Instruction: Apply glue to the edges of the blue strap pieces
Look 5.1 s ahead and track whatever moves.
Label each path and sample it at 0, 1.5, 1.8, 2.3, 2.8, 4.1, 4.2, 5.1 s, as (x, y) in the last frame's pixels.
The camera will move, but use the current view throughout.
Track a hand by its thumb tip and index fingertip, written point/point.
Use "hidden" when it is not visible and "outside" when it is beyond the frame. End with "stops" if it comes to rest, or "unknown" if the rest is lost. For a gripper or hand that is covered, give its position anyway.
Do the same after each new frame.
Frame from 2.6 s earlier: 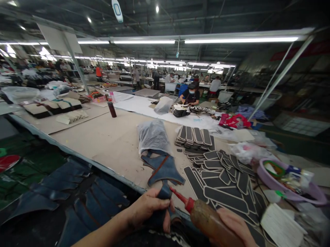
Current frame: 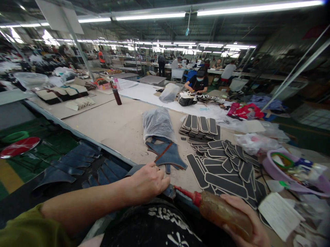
amber glue bottle with red nozzle: (222, 213) (211, 201) (197, 196) (200, 198) (196, 192) hidden hidden (204, 202)
blue leather strap piece: (150, 180) (159, 159) (184, 161) (178, 157) (170, 155) stops
blue leather strap piece: hidden hidden hidden hidden (169, 181) (159, 183) (159, 187) (162, 188)
left hand: (160, 183)/(163, 184) (177, 138)/(177, 141) (195, 121)/(193, 124) (174, 126)/(176, 128) (162, 173)/(165, 170) (165, 168)/(167, 176) (166, 170)/(167, 180) (169, 175)/(168, 185)
right hand: (223, 221)/(226, 202) (219, 197)/(213, 190) (206, 192)/(194, 185) (216, 196)/(196, 181) (205, 183)/(194, 181) unknown

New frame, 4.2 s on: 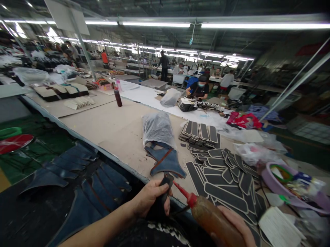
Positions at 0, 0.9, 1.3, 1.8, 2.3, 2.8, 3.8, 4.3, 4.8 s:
amber glue bottle with red nozzle: hidden (210, 223) (204, 218) (207, 218) (211, 222) (217, 221) (210, 219) (216, 227) (222, 235)
blue leather strap piece: (161, 202) (164, 204) (164, 205) (163, 204) (164, 205) (163, 203) (167, 204) (146, 173) (149, 177)
left hand: (169, 184)/(170, 194) (173, 189)/(171, 200) (173, 192)/(171, 204) (171, 193)/(172, 202) (173, 195)/(172, 204) (171, 194)/(171, 203) (177, 197)/(175, 208) (165, 195)/(171, 195) (164, 195)/(171, 195)

